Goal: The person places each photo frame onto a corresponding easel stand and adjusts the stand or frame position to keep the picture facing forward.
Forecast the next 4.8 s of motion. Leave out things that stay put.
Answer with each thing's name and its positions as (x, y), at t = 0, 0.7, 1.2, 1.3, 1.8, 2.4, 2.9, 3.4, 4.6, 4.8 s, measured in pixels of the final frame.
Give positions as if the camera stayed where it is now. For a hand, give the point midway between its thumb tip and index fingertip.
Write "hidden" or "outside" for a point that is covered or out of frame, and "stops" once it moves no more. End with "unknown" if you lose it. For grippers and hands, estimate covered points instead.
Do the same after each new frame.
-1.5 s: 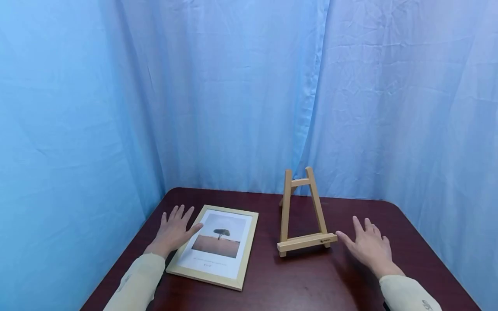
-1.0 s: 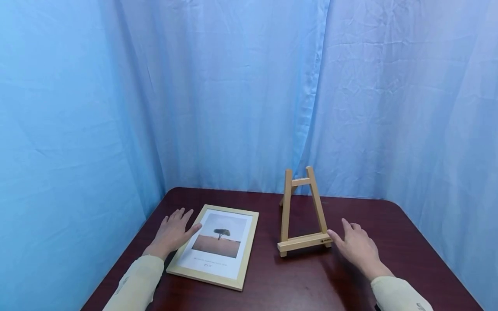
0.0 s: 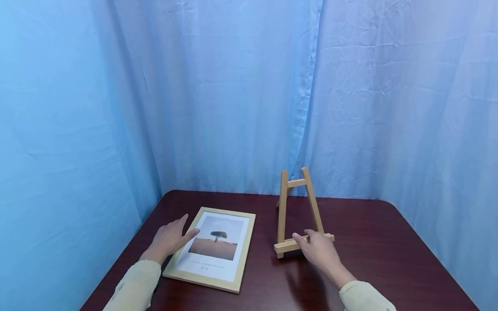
left hand: (197, 222) (196, 225) (194, 228) (193, 228) (193, 230) (190, 231) (190, 233) (189, 235) stops
right hand: (302, 231) (276, 236) (265, 241) (264, 241) (259, 244) (253, 248) (249, 248) stops

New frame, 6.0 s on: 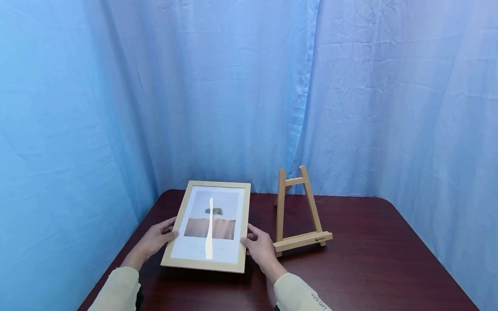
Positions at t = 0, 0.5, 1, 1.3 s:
wooden photo frame with tree picture: (209, 225) (215, 210) (222, 198) (227, 194)
left hand: (183, 223) (185, 212) (189, 205) (194, 202)
right hand: (249, 230) (256, 218) (264, 207) (269, 203)

